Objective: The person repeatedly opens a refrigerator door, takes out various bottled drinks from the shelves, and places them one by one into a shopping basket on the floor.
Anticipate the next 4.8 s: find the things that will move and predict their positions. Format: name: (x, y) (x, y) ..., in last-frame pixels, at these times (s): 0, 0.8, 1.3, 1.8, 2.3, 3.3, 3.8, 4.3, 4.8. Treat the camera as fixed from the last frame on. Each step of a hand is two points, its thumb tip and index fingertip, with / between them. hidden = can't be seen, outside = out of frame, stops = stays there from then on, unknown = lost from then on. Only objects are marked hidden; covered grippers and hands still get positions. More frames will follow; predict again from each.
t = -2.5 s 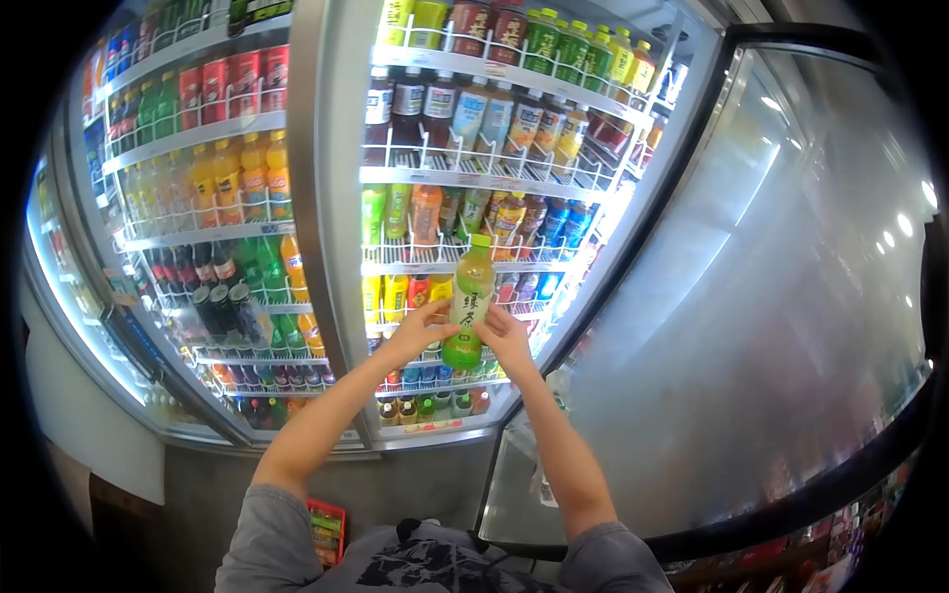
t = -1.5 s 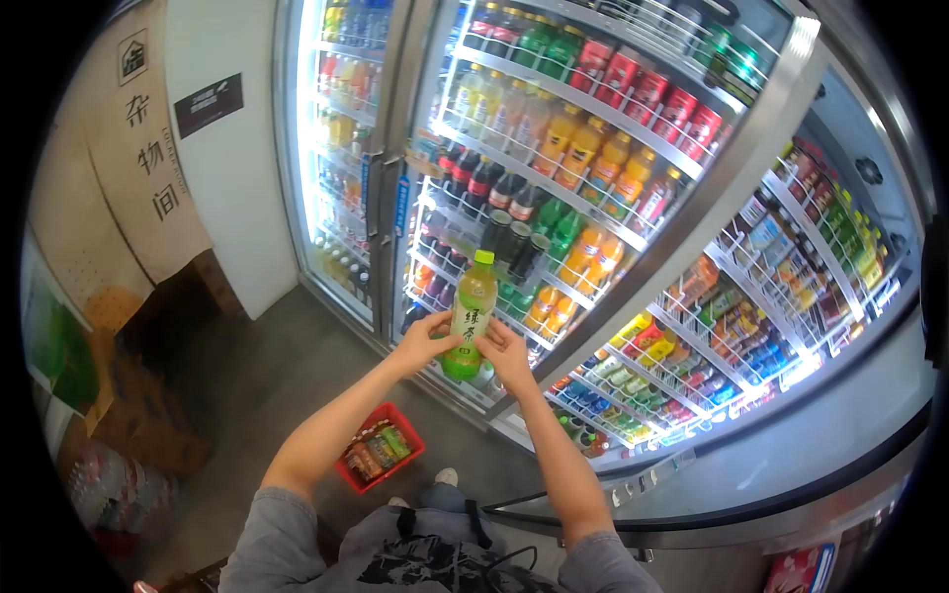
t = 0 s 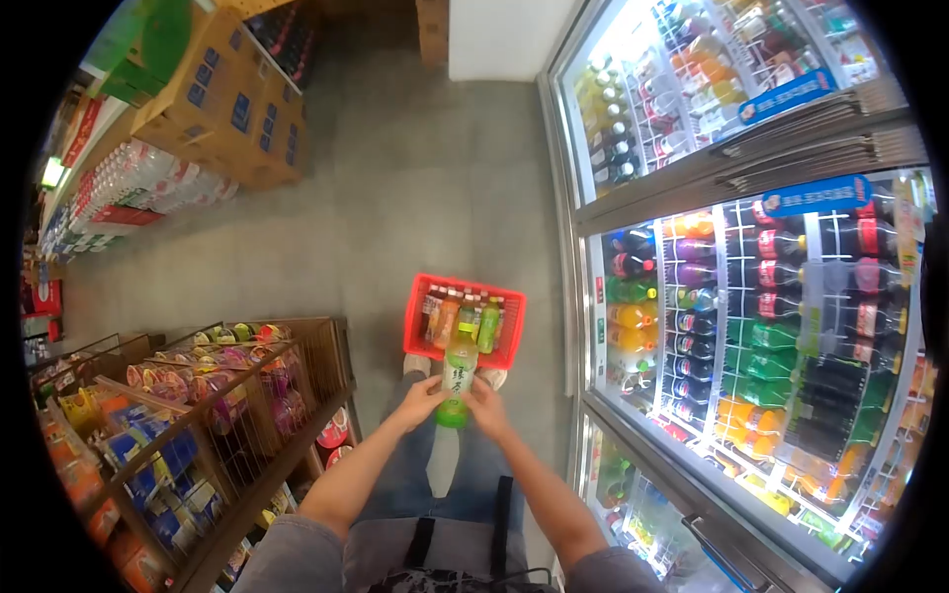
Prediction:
green tea bottle with green cap: (458, 374) (472, 345) (475, 333) (477, 327) stops
fogged glass refrigerator door: (667, 546) (667, 546) (667, 546) (667, 546) (667, 546) (667, 546) hidden outside outside
left hand: (451, 392)/(452, 379) (468, 343)/(466, 336) (474, 334)/(472, 326) (479, 331)/(476, 328) (489, 326)/(488, 321) (698, 577)/(708, 560) outside outside unknown
right hand: (462, 393)/(465, 373) (479, 342)/(484, 335) (483, 334)/(488, 324) (487, 332)/(494, 325) (507, 325)/(508, 317) outside/(727, 581) outside/(751, 590) outside outside

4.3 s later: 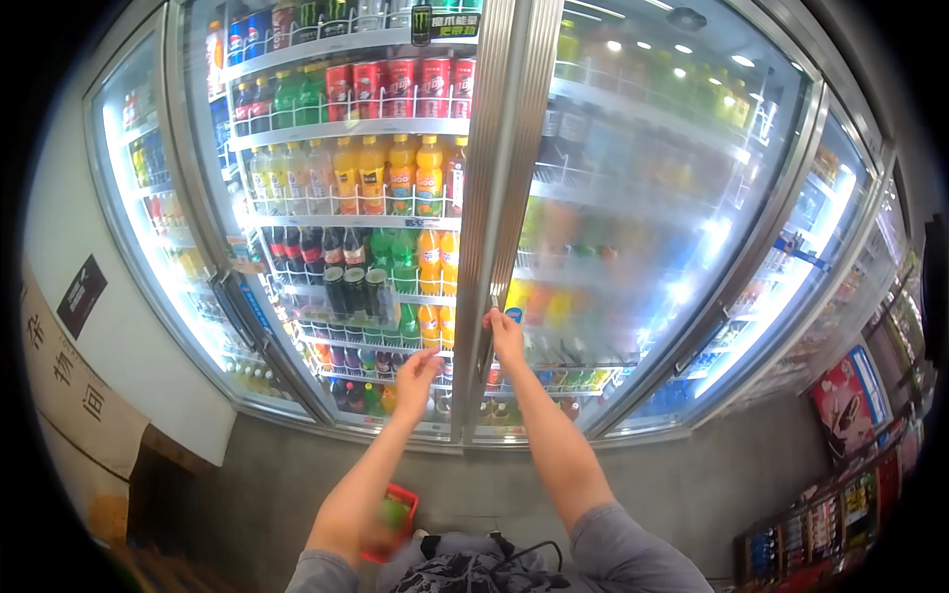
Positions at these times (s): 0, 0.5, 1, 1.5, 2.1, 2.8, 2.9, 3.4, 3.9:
fogged glass refrigerator door: (649, 245) (655, 280) (698, 313) (810, 343) stops
left hand: (436, 360)/(438, 352) (497, 308)/(510, 308) (567, 415)/(571, 413) (598, 368)/(610, 365) (607, 303)/(615, 298) (596, 254)/(601, 250) (598, 250)/(602, 246) (616, 227)/(615, 225) (627, 220)/(625, 222)
right hand: (492, 311)/(485, 323) (549, 377)/(552, 377) (505, 362)/(493, 355) (603, 301)/(596, 289) (668, 293)/(661, 287) (649, 270)/(648, 268) (647, 268)/(647, 267) (643, 244)/(644, 243) (632, 224)/(640, 224)

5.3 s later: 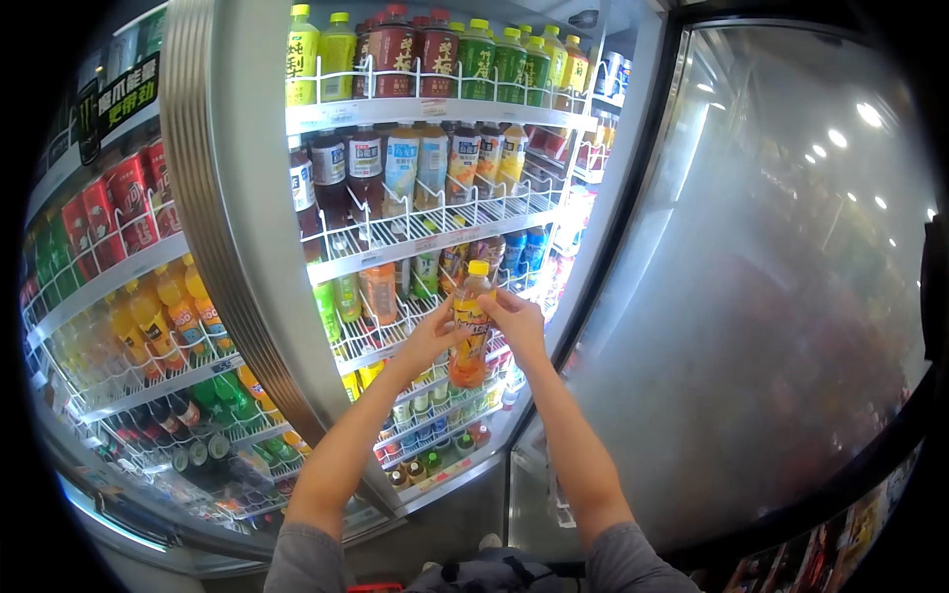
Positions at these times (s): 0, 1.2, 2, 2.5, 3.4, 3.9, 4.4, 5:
iced tea bottle with yellow cap and label: (470, 325) (421, 480) outside outside outside outside outside outside
left hand: (470, 330)/(457, 293) (444, 503)/(400, 469) outside outside outside outside stops
right hand: (484, 300)/(488, 294) (452, 496)/(431, 449) outside outside outside outside stops

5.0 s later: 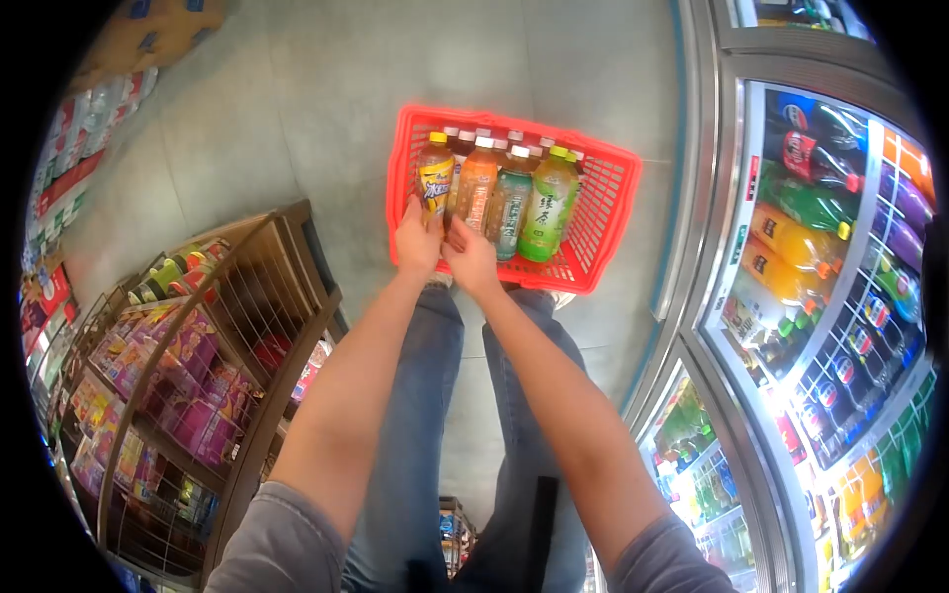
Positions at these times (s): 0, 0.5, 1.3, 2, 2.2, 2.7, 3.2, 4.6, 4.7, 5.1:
fogged glass refrigerator door: (704, 497) (704, 497) (704, 497) hidden hidden hidden hidden outside stops
left hand: (433, 216)/(419, 195) (446, 448)/(438, 372) unknown
right hand: (441, 243)/(453, 217) (540, 461)/(568, 381) unknown

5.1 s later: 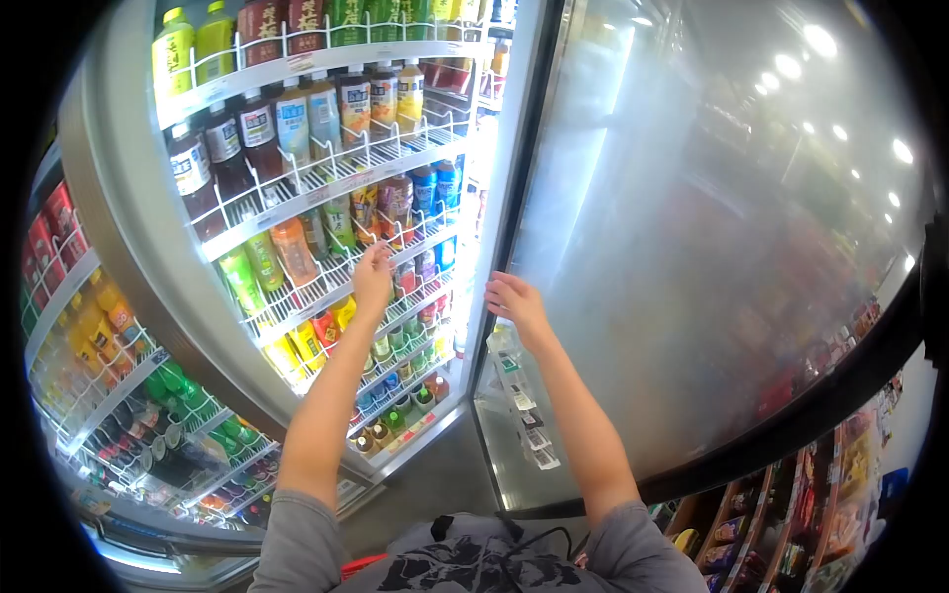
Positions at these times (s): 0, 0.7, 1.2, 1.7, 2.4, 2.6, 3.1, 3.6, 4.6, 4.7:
iced tea bottle with purple cap and label: (396, 209) (396, 209) (394, 212) (417, 206) (409, 221) (419, 237) (404, 292) (359, 388) (227, 587) outside
left hand: (388, 257)/(387, 247) (379, 209)/(379, 203) (380, 191)/(380, 189) (403, 203)/(402, 191) (398, 207)/(405, 193) (404, 222)/(409, 210) (403, 303)/(391, 271) (369, 412)/(327, 378) outside/(209, 592) outside
right hand: (498, 285)/(495, 277) (419, 206)/(424, 204) (397, 189)/(410, 178) (407, 211)/(422, 191) (422, 202)/(427, 196) (437, 211)/(431, 210) (422, 251)/(398, 251) (371, 368)/(360, 355) outside/(211, 570) outside/(215, 584)

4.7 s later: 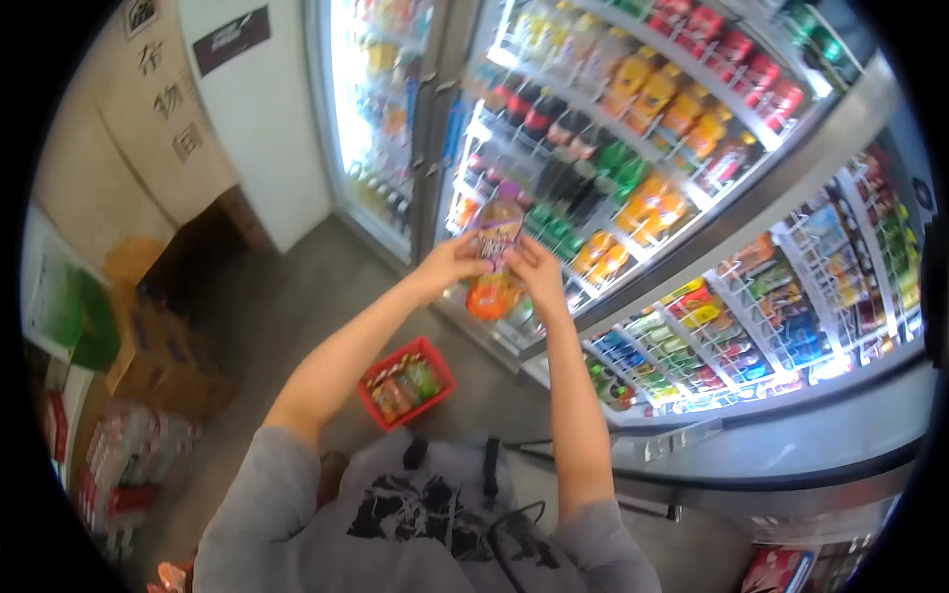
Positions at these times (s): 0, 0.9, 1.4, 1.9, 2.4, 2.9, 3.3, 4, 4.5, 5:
iced tea bottle with purple cap and label: (497, 251) (415, 353) (424, 387) (427, 375) stops
fogged glass refrigerator door: (771, 452) (771, 452) (771, 452) (771, 452) (771, 452) (771, 452) (771, 452) (771, 452) (859, 364) (857, 356)
left hand: (489, 268)/(486, 233) (413, 349)/(406, 346) (421, 381)/(418, 380) (426, 372)/(424, 371) (430, 376)/(430, 374) (435, 364)/(436, 365) (447, 318)/(446, 312) (633, 250)/(639, 239) (666, 284)/(670, 276) (659, 290)/(663, 285)
right hand: (506, 255)/(512, 236) (417, 348)/(420, 341) (424, 379)/(424, 376) (428, 368)/(430, 365) (434, 374)/(433, 366) (438, 366)/(439, 361) (474, 314)/(474, 313) (689, 288)/(694, 281) (705, 284)/(682, 289) (700, 294)/(678, 300)

